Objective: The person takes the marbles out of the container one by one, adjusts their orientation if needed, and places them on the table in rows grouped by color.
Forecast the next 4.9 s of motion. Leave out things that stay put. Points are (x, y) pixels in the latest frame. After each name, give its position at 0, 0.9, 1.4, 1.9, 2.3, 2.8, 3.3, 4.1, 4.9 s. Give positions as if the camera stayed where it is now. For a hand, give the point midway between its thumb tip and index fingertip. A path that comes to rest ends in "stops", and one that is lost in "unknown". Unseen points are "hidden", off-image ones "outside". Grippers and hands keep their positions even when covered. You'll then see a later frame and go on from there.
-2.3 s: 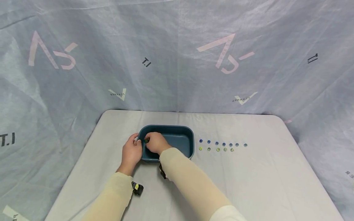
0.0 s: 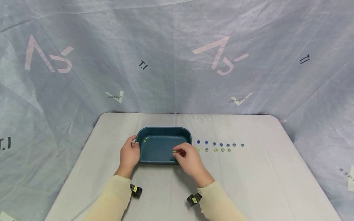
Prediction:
yellow-green glass marble: (174, 152) (224, 149) (240, 148) (238, 149) (236, 149) (236, 149) (236, 150) hidden (237, 150)
right hand: (174, 153) (225, 150) (240, 149) (239, 150) (238, 149) (237, 150) (237, 150) (232, 143) (175, 135)

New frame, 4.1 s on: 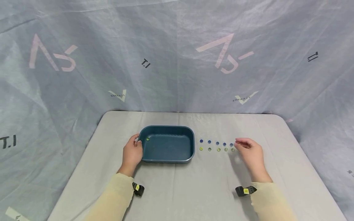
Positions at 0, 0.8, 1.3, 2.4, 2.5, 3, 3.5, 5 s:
yellow-green glass marble: (148, 139) (148, 139) (148, 139) (148, 139) (148, 139) (148, 142) (147, 142) (210, 145)
right hand: (236, 142) (178, 134) (156, 130) (147, 137) (147, 140) (148, 142) (147, 142) (211, 145)

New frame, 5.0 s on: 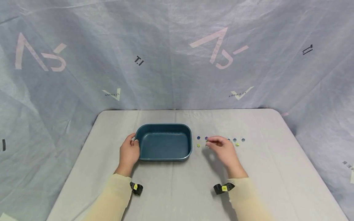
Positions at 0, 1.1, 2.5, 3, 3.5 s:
yellow-green glass marble: (207, 142) (248, 142) (244, 146) stops
right hand: (208, 142) (250, 142) (246, 146) stops

